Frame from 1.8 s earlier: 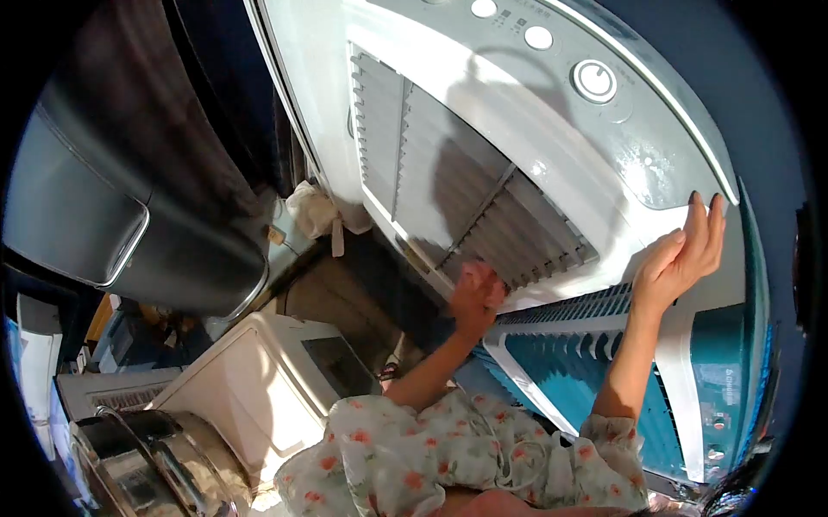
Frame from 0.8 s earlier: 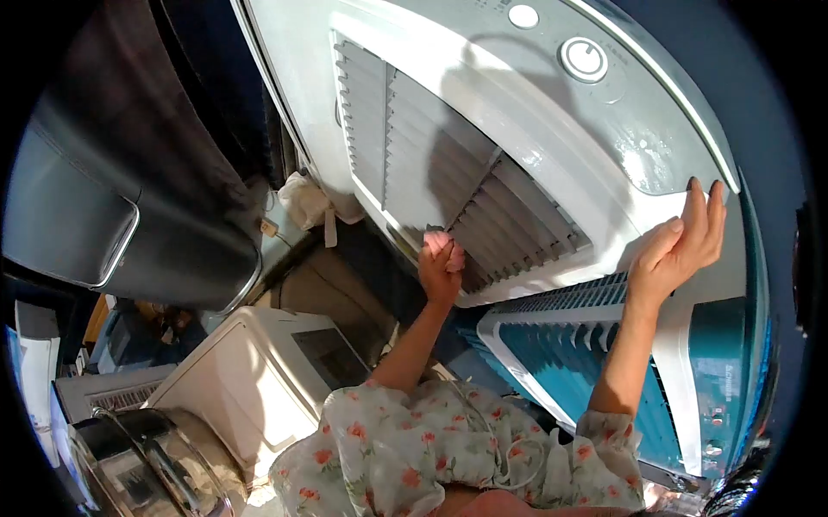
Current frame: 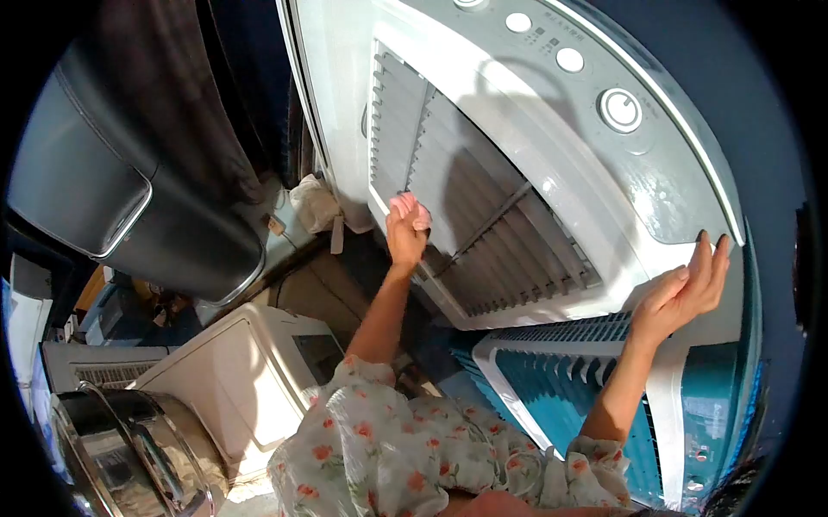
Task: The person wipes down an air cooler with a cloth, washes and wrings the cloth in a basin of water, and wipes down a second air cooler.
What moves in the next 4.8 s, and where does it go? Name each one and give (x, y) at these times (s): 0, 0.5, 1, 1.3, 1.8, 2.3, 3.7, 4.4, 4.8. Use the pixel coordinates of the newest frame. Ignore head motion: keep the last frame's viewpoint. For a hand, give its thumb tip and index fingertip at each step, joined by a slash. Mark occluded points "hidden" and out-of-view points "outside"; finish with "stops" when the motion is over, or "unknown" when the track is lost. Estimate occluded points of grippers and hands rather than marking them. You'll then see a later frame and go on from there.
pink cloth: (411, 211) (372, 208) (388, 187) (367, 187) (389, 197) (390, 199) (430, 268) (430, 266) (469, 299)
left hand: (416, 221)/(416, 199) (377, 204)/(373, 196) (397, 194)/(396, 184) (371, 184)/(373, 181) (390, 206)/(392, 186) (390, 207)/(391, 201) (435, 274)/(435, 258) (437, 277)/(438, 260) (475, 304)/(474, 290)

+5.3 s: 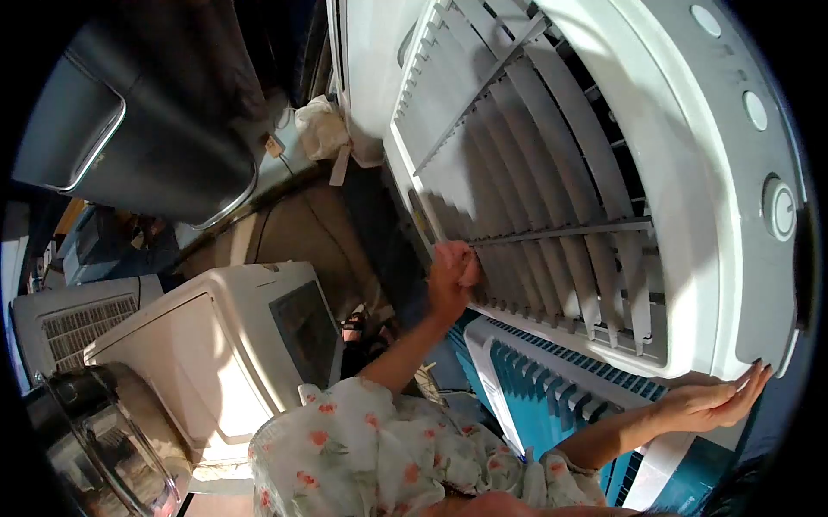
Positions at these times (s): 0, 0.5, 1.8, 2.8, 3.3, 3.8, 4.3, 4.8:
pink cloth: (459, 264) (423, 237) (420, 180) (400, 134) (389, 125) (402, 186) (439, 246) (461, 284)
left hand: (466, 266)/(470, 254) (430, 250)/(429, 231) (424, 201)/(431, 181) (403, 155)/(411, 130) (394, 144)/(392, 116) (402, 207)/(411, 183) (440, 261)/(444, 244) (465, 300)/(471, 278)

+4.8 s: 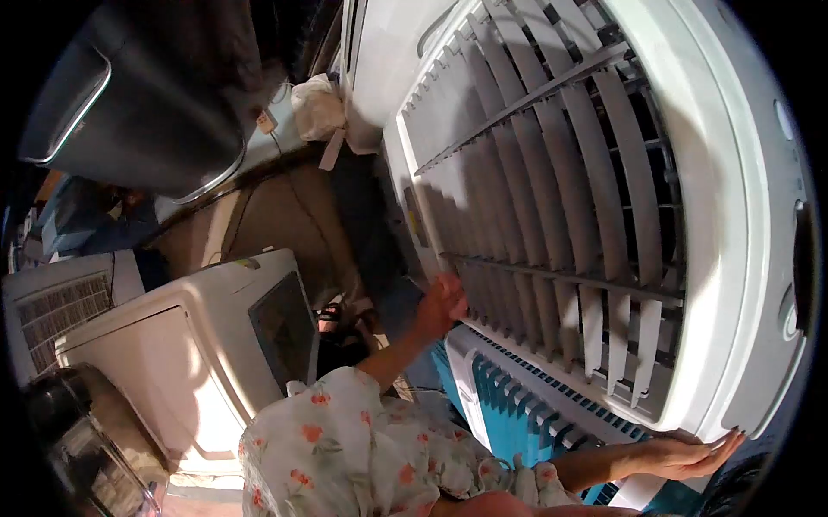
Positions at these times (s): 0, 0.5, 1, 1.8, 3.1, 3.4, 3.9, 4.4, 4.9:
pink cloth: (450, 295) (427, 266) (436, 273) (409, 278) (391, 127) (398, 149) (401, 160) (394, 134) (385, 190)
left hand: (453, 310)/(461, 289) (427, 289)/(437, 262) (441, 285)/(449, 271) (426, 298)/(428, 277) (397, 142)/(401, 121) (403, 166)/(411, 157) (406, 183)/(414, 168) (402, 148)/(403, 139) (394, 174)/(405, 169)

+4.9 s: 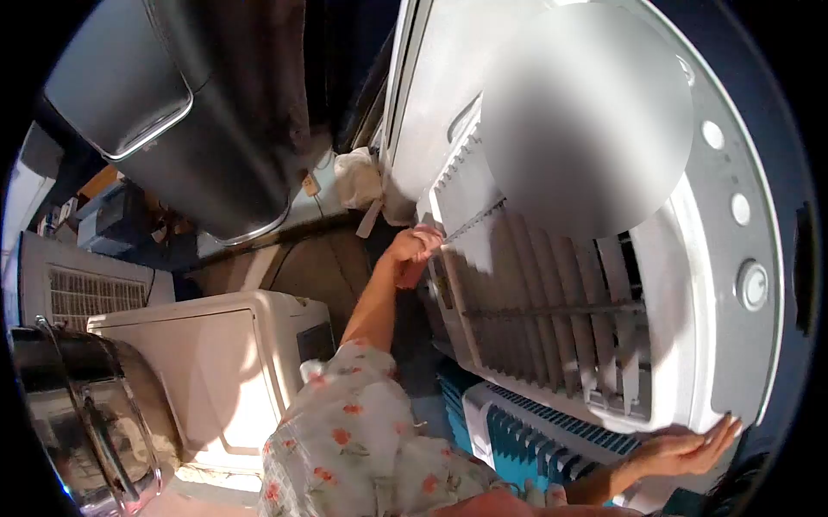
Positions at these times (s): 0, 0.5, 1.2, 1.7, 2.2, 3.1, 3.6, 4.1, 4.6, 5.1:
pink cloth: (418, 255) (443, 324) (438, 472) (411, 484) outside outside outside outside outside outside
left hand: (427, 241)/(436, 238) (435, 317)/(455, 293) (445, 464)/(465, 459) (419, 471)/(430, 469) outside/(448, 510) outside/(262, 515) outside outside outside outside
right hand: (704, 437)/(731, 411) (706, 437)/(731, 414) (437, 510)/(488, 474) (412, 503)/(421, 496) outside outside outside outside outside outside

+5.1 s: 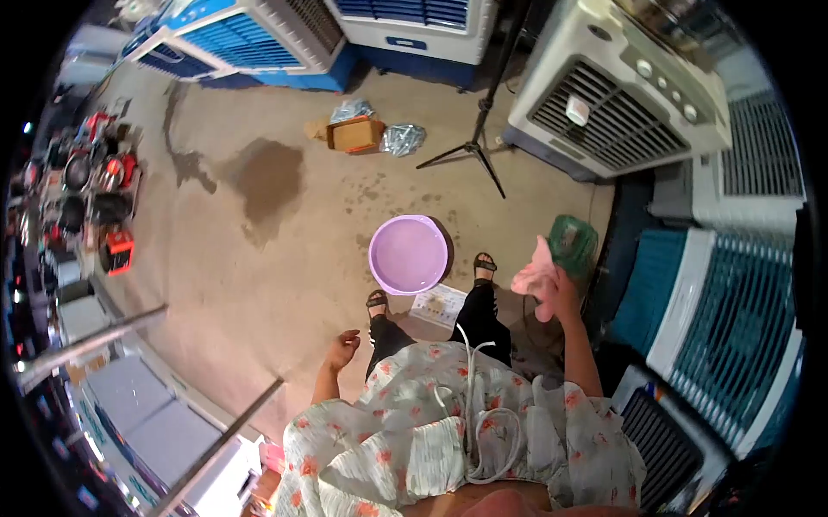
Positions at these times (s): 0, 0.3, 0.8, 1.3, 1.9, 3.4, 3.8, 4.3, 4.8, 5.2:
pink cloth: (537, 277) (502, 339) (449, 420) (420, 386) (406, 306) (394, 259) (402, 250) (393, 253) (397, 258) (395, 250)
left hand: (357, 340)/(357, 333) (292, 346)/(293, 338) (293, 323)/(297, 317) (327, 329)/(334, 320) (385, 289)/(387, 289) (392, 248)/(398, 250) (391, 247)/(392, 245) (388, 241)/(400, 251) (396, 244)/(399, 252) (390, 248)/(392, 246)
right hand: (549, 279)/(553, 265) (518, 352)/(526, 344) (470, 422)/(477, 414) (430, 392)/(438, 378) (410, 301)/(409, 287) (395, 252)/(395, 256) (411, 257)/(415, 252) (389, 261)/(395, 249) (399, 249)/(400, 250) (410, 266)/(414, 260)

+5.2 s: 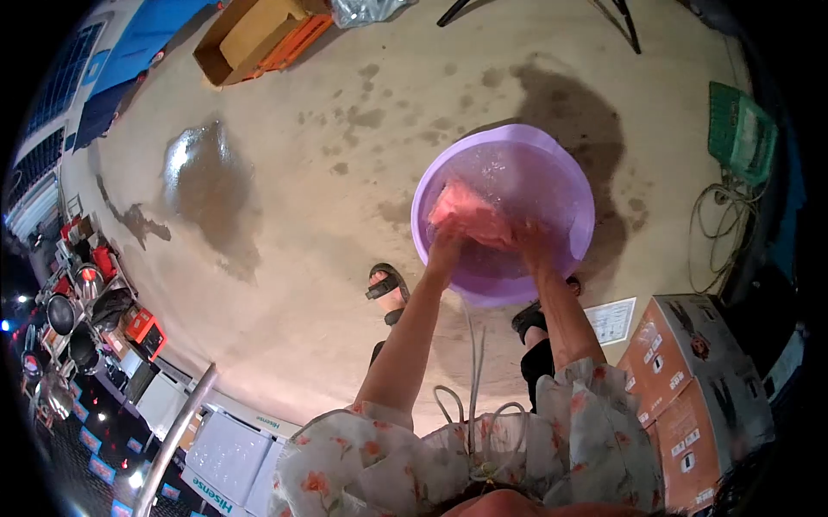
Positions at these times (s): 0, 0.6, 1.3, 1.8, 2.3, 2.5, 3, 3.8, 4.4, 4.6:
pink cloth: (472, 216) (510, 326) (549, 420) (541, 472) outside (522, 499) hidden outside outside hidden
left hand: (463, 225)/(463, 214) (487, 275)/(499, 265) (577, 474)/(543, 417) (555, 499)/(564, 430) outside/(552, 507) (565, 508)/(518, 456) unknown
right hand: (512, 234)/(514, 218) (528, 366)/(534, 337) (578, 375)/(572, 359) (598, 477)/(599, 413) outside (505, 512)/(533, 485) unknown

